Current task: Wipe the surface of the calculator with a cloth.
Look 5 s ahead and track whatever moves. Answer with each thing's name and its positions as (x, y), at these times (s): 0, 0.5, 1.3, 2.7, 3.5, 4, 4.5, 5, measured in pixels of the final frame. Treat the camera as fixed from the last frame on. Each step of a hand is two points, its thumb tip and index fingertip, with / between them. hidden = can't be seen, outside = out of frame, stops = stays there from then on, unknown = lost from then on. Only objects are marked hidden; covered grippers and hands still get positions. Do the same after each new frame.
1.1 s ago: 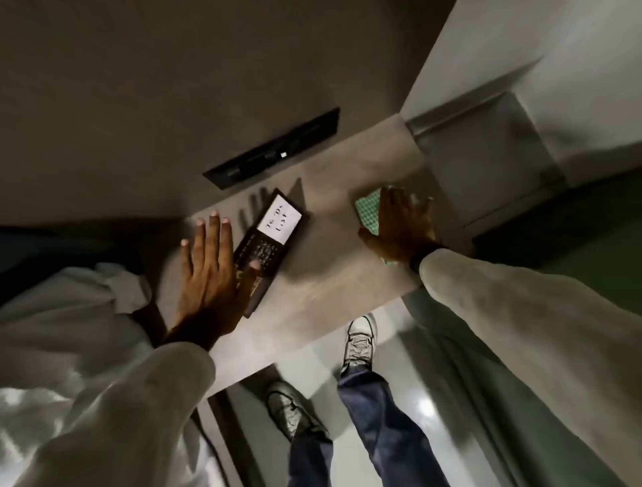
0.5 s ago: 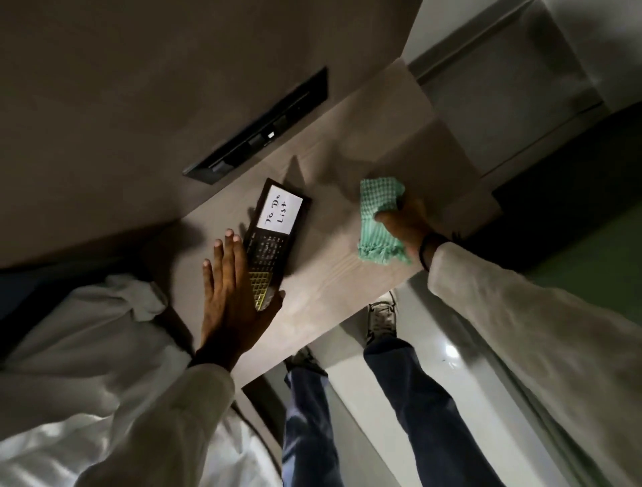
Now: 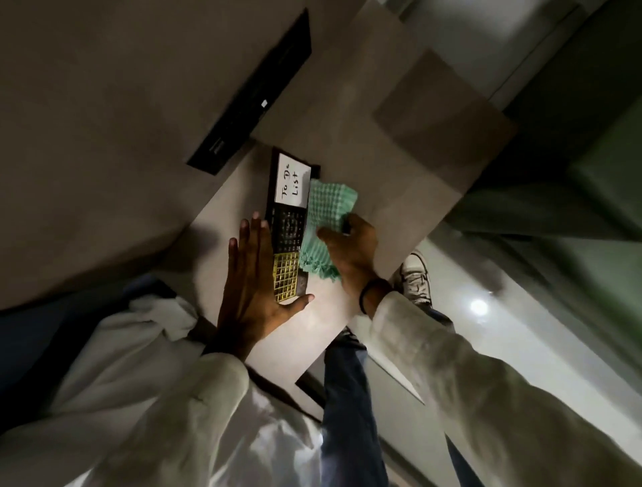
green checkered cloth: (326, 227) (314, 232) (304, 230) (307, 231) (295, 220) (309, 216) (295, 214) (310, 218)
left hand: (310, 294)/(260, 226) (312, 289)/(261, 218) (311, 292)/(258, 218) (313, 285)/(265, 224) (310, 280)/(255, 218) stops
right hand: (320, 232)/(326, 229) (304, 233)/(310, 232) (296, 238)/(307, 247) (300, 233)/(307, 240) (285, 227)/(302, 236) (299, 217)/(300, 220) (287, 223)/(297, 226) (303, 220)/(306, 229)

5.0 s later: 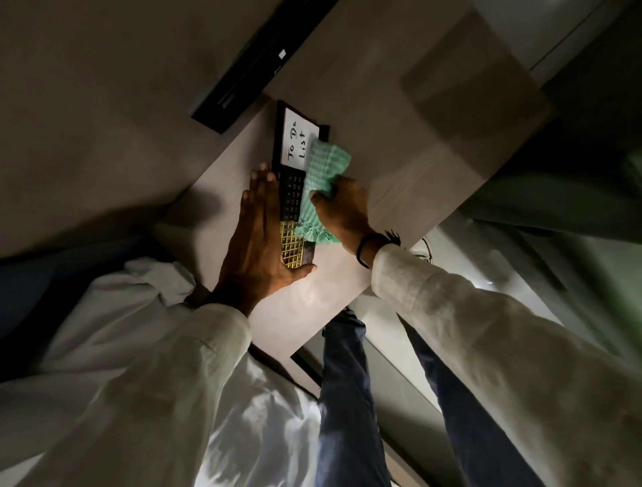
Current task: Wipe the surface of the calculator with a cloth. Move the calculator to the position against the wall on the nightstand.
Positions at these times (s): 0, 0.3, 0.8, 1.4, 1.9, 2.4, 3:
green checkered cloth: (322, 191) (321, 190) (406, 160) (443, 111) (430, 107) stops
left hand: (317, 255)/(265, 180) (319, 259)/(268, 178) (384, 156)/(359, 131) (419, 127)/(410, 124) (355, 175)/(337, 178) (242, 264)/(274, 258) (173, 215)/(218, 217)
right hand: (314, 192)/(317, 203) (312, 198)/(315, 193) (415, 176)/(390, 144) (455, 99)/(449, 93) (340, 80)/(347, 70) (253, 109)/(283, 131) (319, 100)/(325, 142)

